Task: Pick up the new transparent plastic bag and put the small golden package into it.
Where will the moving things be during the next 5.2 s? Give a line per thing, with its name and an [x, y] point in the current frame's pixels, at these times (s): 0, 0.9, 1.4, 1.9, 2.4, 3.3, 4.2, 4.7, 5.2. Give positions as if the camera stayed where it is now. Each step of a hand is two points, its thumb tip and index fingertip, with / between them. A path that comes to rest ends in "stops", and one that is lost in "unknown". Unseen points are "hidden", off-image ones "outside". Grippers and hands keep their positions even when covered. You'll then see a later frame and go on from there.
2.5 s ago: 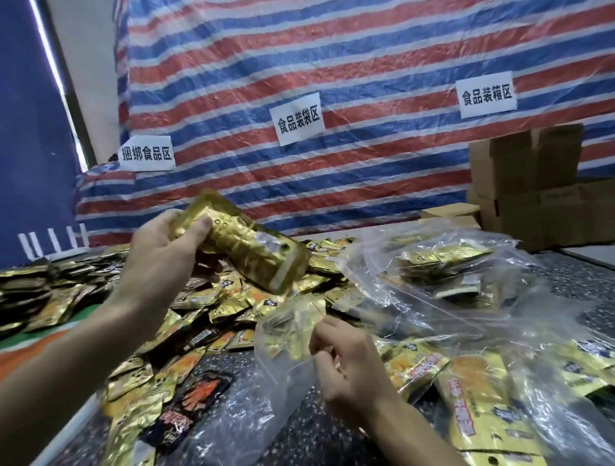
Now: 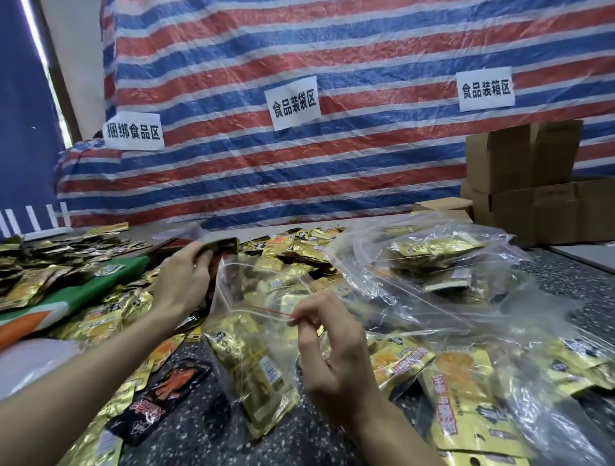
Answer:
transparent zip bag: [258, 341] [251, 367] [269, 362] [206, 385] [247, 396] [264, 404] [226, 430] [219, 434] [216, 441]
golden snack packet bundle: [252, 373] [249, 381] [261, 399] [181, 410] [235, 406] [243, 414] [202, 442] [199, 438] [196, 449]
black and orange snack packet: [217, 261] [277, 256] [276, 368] [189, 438] [252, 457] [273, 459] outside outside outside
left hand: [210, 252]/[215, 249] [258, 212]/[263, 224] [273, 309]/[254, 323] [157, 301]/[165, 296] [186, 286]/[180, 290] [181, 289]/[171, 296] [185, 284]/[183, 287] [185, 284]/[179, 290] [205, 289]/[195, 318]
right hand: [302, 320]/[292, 324] [294, 318]/[283, 315] [304, 302]/[294, 289] [266, 307]/[298, 303] [308, 320]/[339, 302] [357, 275]/[365, 285] [178, 290]/[190, 297] [188, 294]/[194, 293] [209, 301]/[225, 301]

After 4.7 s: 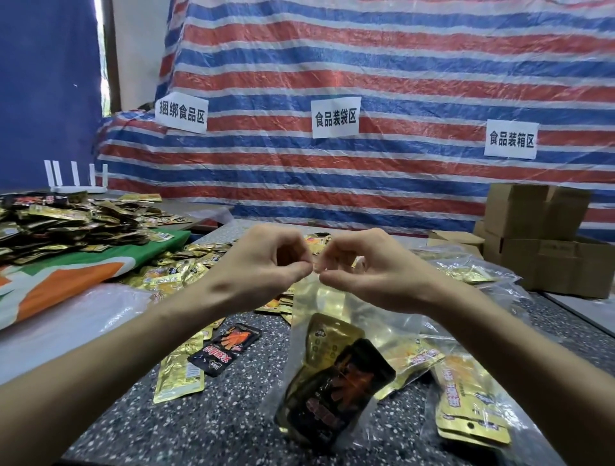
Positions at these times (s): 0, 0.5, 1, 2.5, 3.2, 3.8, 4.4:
transparent zip bag: [332, 360] [333, 362] [338, 355] [333, 354] [334, 351] [330, 348] [323, 357]
black and orange snack packet: [341, 394] [341, 396] [338, 393] [352, 377] [346, 392] [334, 392] [334, 401]
left hand: [311, 268]/[311, 271] [332, 274]/[321, 290] [320, 267]/[315, 285] [329, 279]/[330, 271] [328, 262]/[321, 267] [311, 261]/[306, 265] [345, 266]/[340, 270]
right hand: [317, 275]/[318, 275] [334, 282]/[339, 284] [405, 303]/[401, 305] [327, 270]/[323, 268] [363, 282]/[367, 288] [409, 302]/[407, 305] [367, 390]/[367, 315]

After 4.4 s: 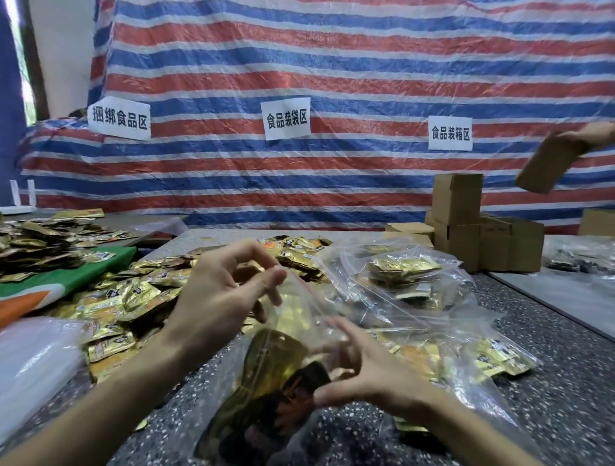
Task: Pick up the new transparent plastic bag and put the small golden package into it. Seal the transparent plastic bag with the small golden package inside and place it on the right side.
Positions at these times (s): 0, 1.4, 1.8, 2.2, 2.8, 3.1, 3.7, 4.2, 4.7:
transparent zip bag: [269, 370] [365, 238] [374, 232] stops
transparent zip bag: hidden hidden hidden hidden outside outside [205, 300] [276, 349] [275, 368]
left hand: [282, 272]/[279, 277] [286, 337]/[287, 341] [276, 331]/[278, 335] [242, 316]/[247, 313] [12, 396]/[12, 397] [35, 368]/outside [229, 294]/[228, 297] [299, 348]/[294, 349] [266, 321]/[270, 331]
right hand: [316, 397]/[317, 318] [390, 231]/[395, 235] [290, 306]/[283, 294] [296, 334]/[283, 322] [300, 333]/[288, 325] [302, 333]/[288, 328] [301, 305]/[296, 294] [289, 320]/[290, 317] [289, 333]/[290, 333]

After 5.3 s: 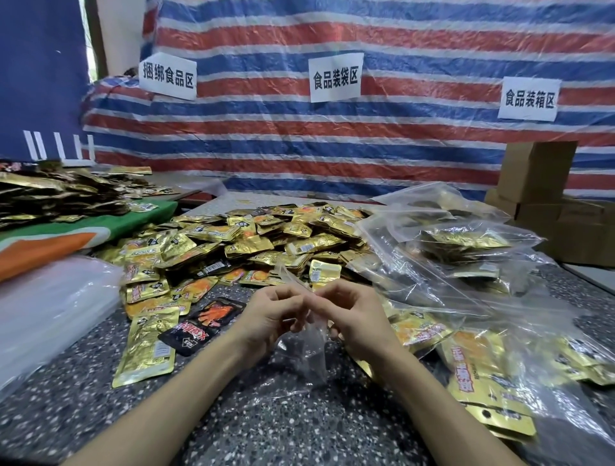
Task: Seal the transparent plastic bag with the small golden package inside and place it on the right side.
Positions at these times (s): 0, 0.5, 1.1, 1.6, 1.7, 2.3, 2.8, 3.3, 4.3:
transparent zip bag: [293, 341] [294, 307] [279, 315] [287, 290] [289, 300] [299, 298] [292, 300] [290, 311] [352, 320]
golden snack packet bundle: hidden hidden hidden hidden hidden [262, 250] [260, 235] [324, 231] [346, 253]
left hand: [314, 301]/[315, 306] [274, 285]/[268, 281] [275, 267]/[286, 271] [263, 223]/[277, 249] [274, 232]/[279, 247] [282, 250]/[278, 248] [254, 205]/[247, 202] [308, 201]/[309, 207] [333, 245]/[333, 250]
right hand: [304, 299]/[309, 305] [349, 288]/[346, 293] [311, 322]/[289, 317] [335, 292]/[329, 296] [338, 290]/[334, 296] [340, 290]/[338, 294] [336, 291]/[332, 294] [334, 284]/[326, 277] [351, 270]/[355, 256]

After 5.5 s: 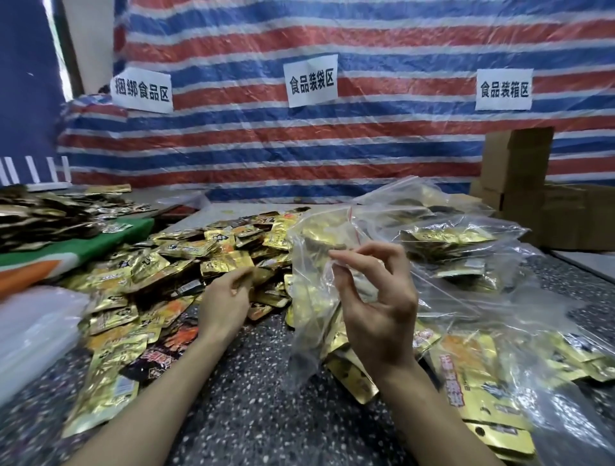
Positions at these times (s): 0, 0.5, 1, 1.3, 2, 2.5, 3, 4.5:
transparent zip bag: [322, 293] [324, 279] [321, 307] [315, 309] [305, 301] [309, 301] [274, 292] [278, 311]
golden snack packet bundle: [315, 303] [321, 297] [320, 316] [319, 320] [300, 316] [306, 317] [266, 317] [250, 356]
golden snack packet bundle: [252, 277] [266, 251] [295, 196] [312, 207] [312, 251] [312, 307] [292, 312] [293, 337]
right hand: [339, 263]/[336, 253] [335, 261]/[332, 252] [343, 274]/[340, 269] [342, 266]/[339, 263] [337, 265]/[336, 253] [318, 270]/[321, 261] [317, 271]/[326, 266] [370, 236]/[344, 204]

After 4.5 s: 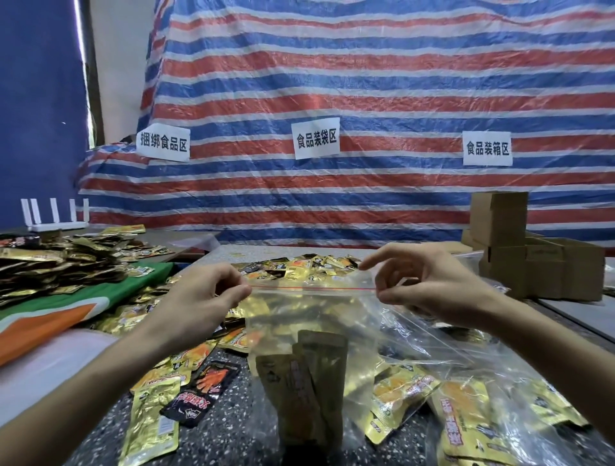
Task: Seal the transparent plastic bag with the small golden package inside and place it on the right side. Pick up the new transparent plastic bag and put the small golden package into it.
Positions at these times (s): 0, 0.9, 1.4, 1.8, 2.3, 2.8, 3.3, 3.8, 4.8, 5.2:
transparent zip bag: [309, 360] [298, 379] [297, 382] [303, 377] [311, 375] [319, 376] [319, 381] [354, 330] [395, 272] [402, 276]
golden snack packet bundle: [288, 399] [279, 409] [281, 410] [291, 415] [290, 412] [293, 414] [299, 411] [347, 368] hidden hidden
golden snack packet bundle: [322, 382] [313, 396] [316, 398] [320, 394] [320, 392] [322, 394] [321, 398] [346, 335] hidden hidden
left hand: [251, 286]/[251, 295] [262, 291]/[261, 300] [262, 300]/[268, 311] [269, 299]/[273, 313] [252, 296]/[260, 306] [255, 295]/[261, 306] [279, 299]/[290, 310] [286, 322]/[285, 284] [310, 371]/[316, 361] [288, 367]/[296, 371]
right hand: [381, 299]/[361, 275] [261, 293]/[263, 300] [272, 301]/[275, 308] [306, 307]/[311, 313] [362, 313]/[367, 320] [393, 325]/[394, 327] [320, 459]/[317, 358] [361, 337]/[369, 352] [423, 264]/[420, 261] [316, 340]/[306, 330]

